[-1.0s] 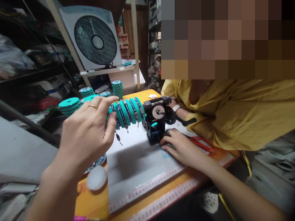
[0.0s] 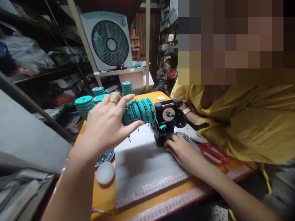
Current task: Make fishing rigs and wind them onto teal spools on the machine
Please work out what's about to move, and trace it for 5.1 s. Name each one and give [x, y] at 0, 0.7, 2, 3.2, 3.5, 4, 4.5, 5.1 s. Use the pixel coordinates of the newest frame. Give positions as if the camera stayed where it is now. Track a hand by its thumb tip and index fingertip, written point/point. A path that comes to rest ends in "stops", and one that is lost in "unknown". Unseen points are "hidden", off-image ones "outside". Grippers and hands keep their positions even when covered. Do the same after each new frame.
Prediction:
left hand: [140, 120]/[133, 96] [139, 115]/[133, 101] [142, 119]/[135, 102] [143, 121]/[136, 100] [141, 125]/[137, 98] [129, 125]/[128, 104] [128, 129]/[126, 104] [127, 124]/[127, 104]
right hand: [168, 146]/[166, 149] [157, 106]/[152, 106] [149, 108]/[141, 113] [165, 119]/[154, 103] [186, 137]/[179, 132] [169, 147]/[167, 149] [173, 144]/[170, 147] [135, 108]/[128, 111]

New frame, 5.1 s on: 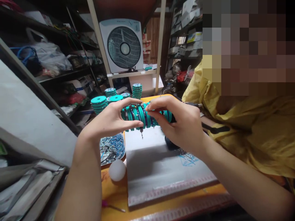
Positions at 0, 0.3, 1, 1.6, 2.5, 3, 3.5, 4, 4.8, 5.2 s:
left hand: [145, 124]/[144, 105] [144, 124]/[143, 106] [144, 124]/[143, 104] [145, 125]/[143, 106] [144, 125]/[143, 105] [136, 126]/[131, 105] [135, 128]/[131, 106] [135, 126]/[132, 108] stops
right hand: [155, 109]/[149, 112] [152, 111]/[147, 114] [153, 112]/[149, 117] [155, 117]/[149, 122] [168, 132]/[158, 117] [185, 152]/[183, 154] [182, 151]/[184, 152] [163, 125]/[161, 125] [144, 106]/[142, 107] [143, 105]/[139, 109]

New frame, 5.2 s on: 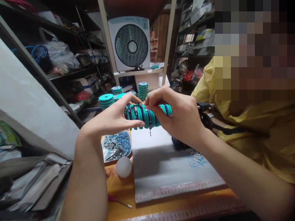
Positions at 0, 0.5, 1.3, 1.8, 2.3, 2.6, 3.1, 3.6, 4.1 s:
left hand: [146, 124]/[142, 107] [145, 124]/[142, 107] [145, 124]/[140, 107] [144, 124]/[140, 107] [143, 129]/[140, 108] stops
right hand: [155, 103]/[151, 107] [155, 104]/[151, 108] [152, 119]/[146, 124] [153, 126]/[142, 122] [154, 111]/[144, 115] [154, 110]/[147, 115] [152, 112]/[149, 121] [150, 111]/[146, 113] [143, 110]/[145, 114]

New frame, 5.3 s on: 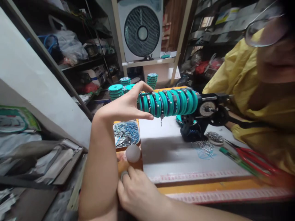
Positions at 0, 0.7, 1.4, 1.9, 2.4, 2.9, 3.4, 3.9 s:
pink-handled needle tool: hidden [192, 141] [178, 128] [176, 131] [154, 168] [132, 204] hidden hidden
right hand: [121, 188]/[124, 189] [184, 131]/[186, 147] [172, 118]/[170, 126] [168, 119]/[164, 125] unknown

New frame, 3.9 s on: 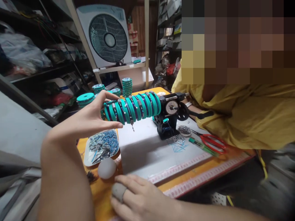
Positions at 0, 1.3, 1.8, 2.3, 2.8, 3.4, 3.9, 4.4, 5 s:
row of teal spools on a spindle: [132, 109] [132, 108] [133, 106] [134, 103] [135, 103] [136, 104] stops
left hand: [122, 124]/[117, 101] [123, 123]/[118, 101] [137, 121]/[128, 95] [159, 108]/[151, 93] [159, 107]/[150, 94] [154, 112]/[150, 95] [154, 111]/[149, 95] [154, 112]/[149, 95] [152, 113]/[145, 94]
right hand: [119, 206]/[117, 202] [181, 135]/[179, 134] [161, 89]/[159, 89] [165, 90]/[164, 91] [163, 97]/[160, 99] [165, 100]/[163, 103] [163, 100]/[164, 101] [159, 102]/[167, 103] [188, 122]/[185, 119]

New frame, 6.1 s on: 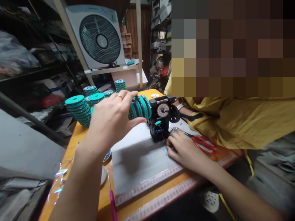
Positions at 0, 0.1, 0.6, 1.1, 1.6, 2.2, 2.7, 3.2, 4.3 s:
right hand: [171, 145]/[171, 148] [172, 143]/[172, 145] [157, 117]/[153, 117] [143, 102]/[143, 101] [142, 104]/[142, 103] [146, 106]/[145, 109] [148, 109]/[141, 107] [148, 105]/[144, 107] [151, 118]/[141, 109]

